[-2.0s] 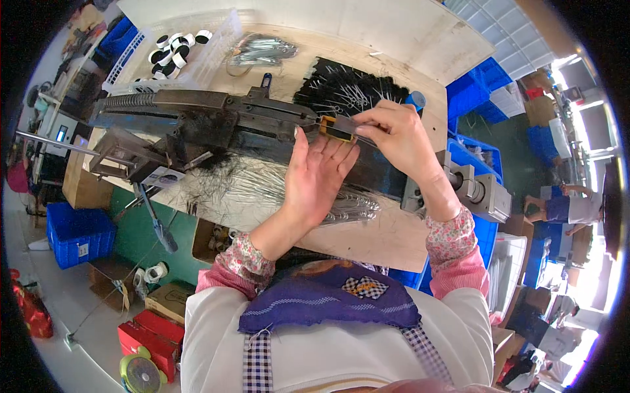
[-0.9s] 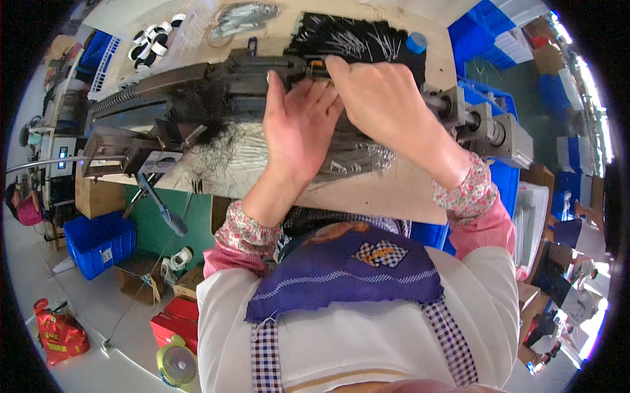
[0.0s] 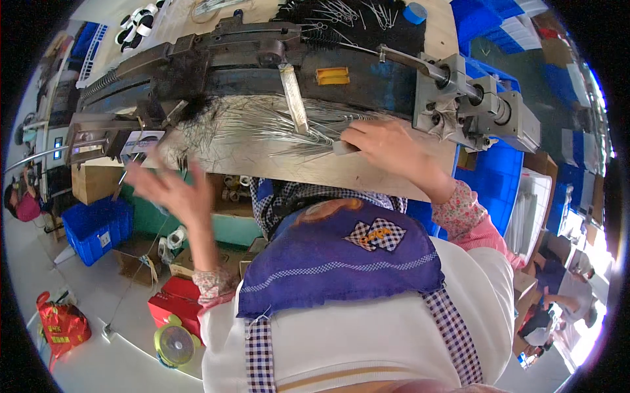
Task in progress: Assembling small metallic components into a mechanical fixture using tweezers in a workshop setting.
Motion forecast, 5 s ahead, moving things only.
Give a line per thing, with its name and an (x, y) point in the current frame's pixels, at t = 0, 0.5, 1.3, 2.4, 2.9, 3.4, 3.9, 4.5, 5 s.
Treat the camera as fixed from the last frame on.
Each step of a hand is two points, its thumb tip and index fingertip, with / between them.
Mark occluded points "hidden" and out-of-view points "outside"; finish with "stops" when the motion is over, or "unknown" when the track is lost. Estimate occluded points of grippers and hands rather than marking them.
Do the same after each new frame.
yellow bristle holder: (333, 76) (333, 76) (333, 76) (333, 76) (333, 76) (333, 76) (327, 76) (407, 85) (429, 41)
flat gray metal plate: (345, 147) (417, 136) (456, 69) (371, 43) (294, 29) (300, 34) (325, 66) (430, 70) (462, 34)
silver clamp lever: (294, 99) (294, 99) (294, 99) (294, 99) (294, 99) (274, 89) (276, 94) stops
blue-gripped lever: (146, 210) (146, 210) (146, 210) (146, 210) (146, 210) (146, 210) (149, 194) (160, 194) (160, 194)
wire brush stem: hidden (385, 123) hidden (356, 54) (277, 33) (283, 36) (346, 44) stops
left hand: (189, 160)/(151, 147) (170, 166)/(134, 162) (253, 118)/(264, 114) (360, 61)/(349, 63) (250, 94)/(284, 105) (299, 91)/(298, 87) (143, 193)/(145, 183) (181, 111)/(195, 110) (327, 45)/(337, 57)
right hand: (360, 147)/(352, 141) (409, 138)/(407, 126) (430, 57)/(430, 44) (375, 56)/(378, 40) (290, 40)/(293, 25) (296, 44)/(299, 35) (339, 71)/(334, 61) (404, 63)/(413, 65) (435, 30)/(433, 25)

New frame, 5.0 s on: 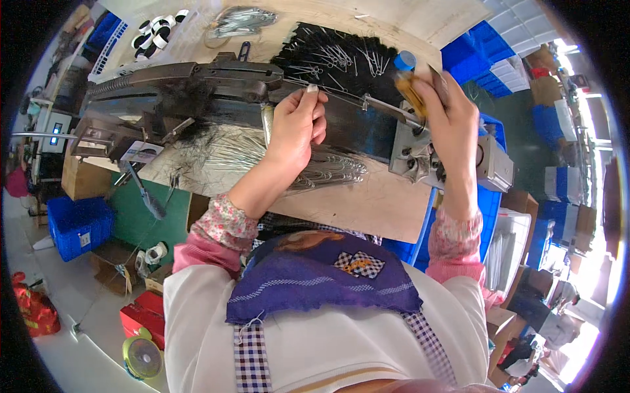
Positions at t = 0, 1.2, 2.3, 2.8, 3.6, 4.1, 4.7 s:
yellow bristle holder: (408, 93) (306, 86) (298, 76) (333, 113) (325, 124) stops
flat gray metal plate: (439, 86) (322, 78) hidden (340, 191) (420, 185) (416, 120) (339, 96)
blue-gripped lever: (153, 204) (153, 204) (153, 204) (153, 204) (135, 213) (144, 216) (144, 216)
left hand: (321, 91)/(328, 103) (265, 84)/(322, 82) (254, 78)/(299, 86) (317, 104)/(328, 107) (144, 205)/(119, 203) (241, 154)/(250, 160) (211, 163)/(228, 157)
right hand: (415, 83)/(414, 78) (342, 84)/(336, 76) (324, 103)/(328, 84) (355, 188)/(346, 174) (406, 187)/(410, 174) (398, 114)/(396, 100) (354, 98)/(359, 94)

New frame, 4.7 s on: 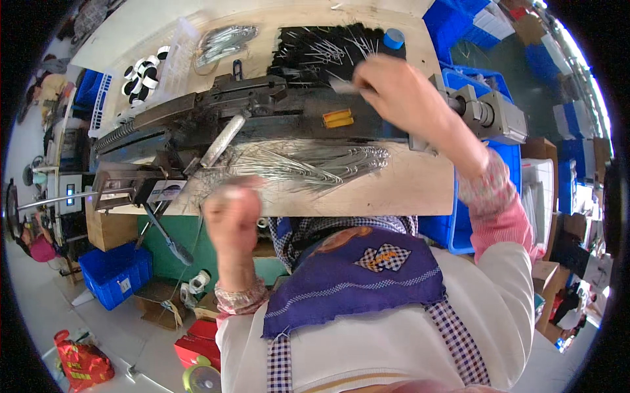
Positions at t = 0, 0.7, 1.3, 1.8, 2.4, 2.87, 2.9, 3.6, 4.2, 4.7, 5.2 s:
yellow bristle holder: (338, 119) (338, 119) (338, 119) (338, 113) (407, 128) (407, 80) (412, 80) (331, 80) (313, 85) (310, 83) hidden
flat gray metal plate: (344, 87) (335, 73) (297, 80) (352, 89) (419, 109) (442, 69) (446, 71) (330, 48) (333, 71) (320, 70) (305, 79)
silver clamp lever: (223, 140) (223, 140) (282, 135) stops
blue-gripped lever: (180, 253) (180, 253) (180, 253) (158, 242) (187, 236) stops
wire brush stem: hidden (301, 79) (328, 82) (350, 86) stops
left hand: (237, 184)/(252, 174) (274, 92)/(279, 80) (302, 136)/(293, 132) (150, 233)/(142, 233) (191, 161)/(202, 161) (347, 87)/(355, 104) (341, 86)/(349, 102) (313, 84)/(341, 88) (267, 93)/(317, 78) (267, 89)/(319, 77) (260, 88)/(312, 85)
right hand: (360, 86)/(363, 81) (325, 82)/(319, 73) (297, 87)/(296, 77) (346, 103)/(344, 95) (403, 117)/(401, 111) (421, 79)/(413, 64) (426, 80)/(416, 65) (332, 64)/(324, 62) (352, 71)/(340, 63) (341, 70)/(329, 62) (325, 84)/(319, 70)

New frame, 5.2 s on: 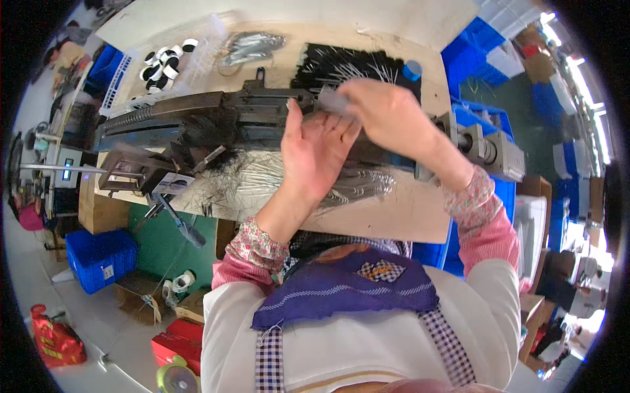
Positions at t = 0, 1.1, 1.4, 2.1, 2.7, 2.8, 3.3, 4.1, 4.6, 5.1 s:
flat gray metal plate: (333, 100) (351, 208) (397, 194) (426, 119) (385, 126) (381, 122) (359, 103) (344, 108) (326, 114) hidden
silver clamp lever: (305, 154) (305, 154) (305, 154) (305, 154) (305, 154) (305, 154) (305, 154) (245, 138) (306, 151) (312, 153)
blue-gripped lever: (191, 234) (191, 234) (146, 254) (184, 240) stops
wire brush stem: (372, 113) (372, 113) (372, 113) (372, 113) (353, 111) (356, 87) hidden hidden hidden hidden
wire brush stem: hidden hidden (372, 195) hidden hidden hidden (348, 109) (323, 92) (321, 100) (339, 107)
left hand: (289, 101)/(338, 107) (288, 210)/(264, 169) (153, 249)/(127, 249) (310, 183)/(313, 185) (189, 190)/(205, 211) (299, 203)/(307, 213) (331, 110)/(331, 108) (225, 121)/(262, 119) (320, 158)/(312, 146) (196, 159)/(215, 162)
right hand: (350, 107)/(347, 94) (359, 204)/(355, 198) (390, 199)/(388, 186) (411, 115)/(408, 105) (389, 125)/(390, 118) (378, 98)/(384, 93) (356, 115)/(357, 102) (343, 111)/(342, 104) (332, 112)/(329, 106) (386, 117)/(382, 110)

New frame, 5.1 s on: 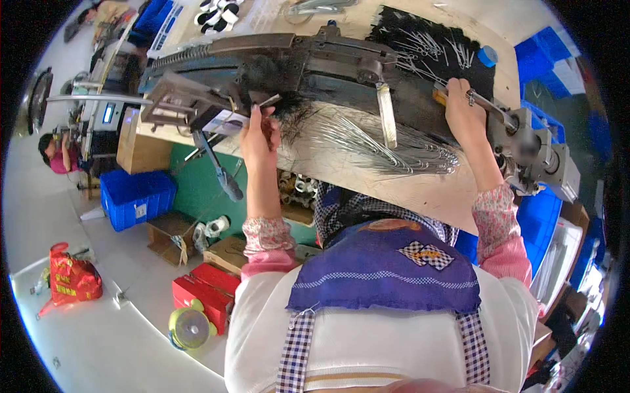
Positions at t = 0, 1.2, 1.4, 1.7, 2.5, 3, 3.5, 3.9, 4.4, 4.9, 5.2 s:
yellow bristle holder: (440, 96) (422, 85) (423, 74) (406, 72) (409, 72) (409, 72) (408, 71) (409, 70) (401, 61) (427, 99) (433, 114)
flat gray metal plate: hidden hidden (443, 46) (437, 51) (421, 69) (417, 65) (415, 62) (423, 43) (423, 108) (417, 157) (413, 179)
left hand: (251, 105)/(271, 111) (416, 78)/(426, 94) (415, 76)/(428, 93) (379, 58)/(428, 72) (374, 64)/(421, 68) (366, 63)/(416, 71) (368, 61)/(418, 66) (358, 63)/(410, 71) (358, 61)/(399, 84) (419, 92)/(426, 96) (362, 182)/(357, 138)
right hand: (454, 96)/(451, 88) (434, 79)/(424, 68) (437, 68)/(424, 60) (440, 59)/(437, 41) (442, 79)/(437, 73) (431, 71)/(425, 61) (434, 71)/(426, 61) (440, 54)/(437, 45) (434, 90)/(429, 67) (432, 180)/(429, 170) (419, 182)/(417, 175)

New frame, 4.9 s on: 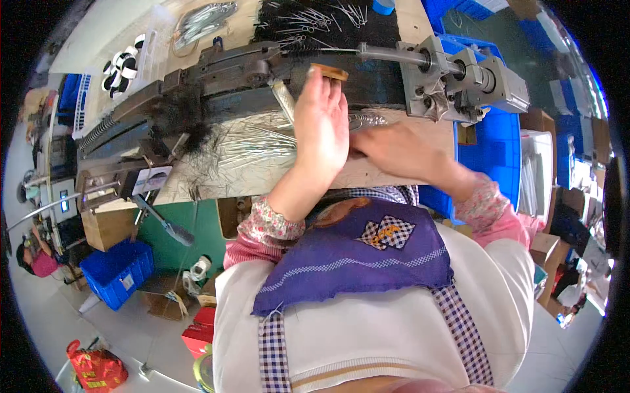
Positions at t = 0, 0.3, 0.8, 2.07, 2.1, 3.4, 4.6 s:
yellow bristle holder: (330, 72) (342, 84) (342, 84) (342, 84) (342, 84) (337, 88) hidden
flat gray metal plate: (340, 133) (348, 156) hidden hidden hidden (336, 99) hidden
wire brush stem: (337, 50) (337, 50) (337, 50) (300, 3) (300, 3) hidden hidden
wire brush stem: hidden hidden (420, 97) (367, 72) (360, 64) (285, 54) (285, 54)
left hand: (310, 70)/(323, 70) (283, 184)/(264, 143) (179, 220)/(148, 228) (341, 98)/(337, 103) (351, 84)/(344, 87) (180, 154)/(206, 156) (300, 53)/(316, 66)
right hand: (364, 150)/(357, 141) (355, 156)/(350, 150) (452, 87)/(450, 83) (330, 17)/(334, 11) (330, 19)/(333, 12) (339, 90)/(332, 78) (312, 42)/(301, 38)

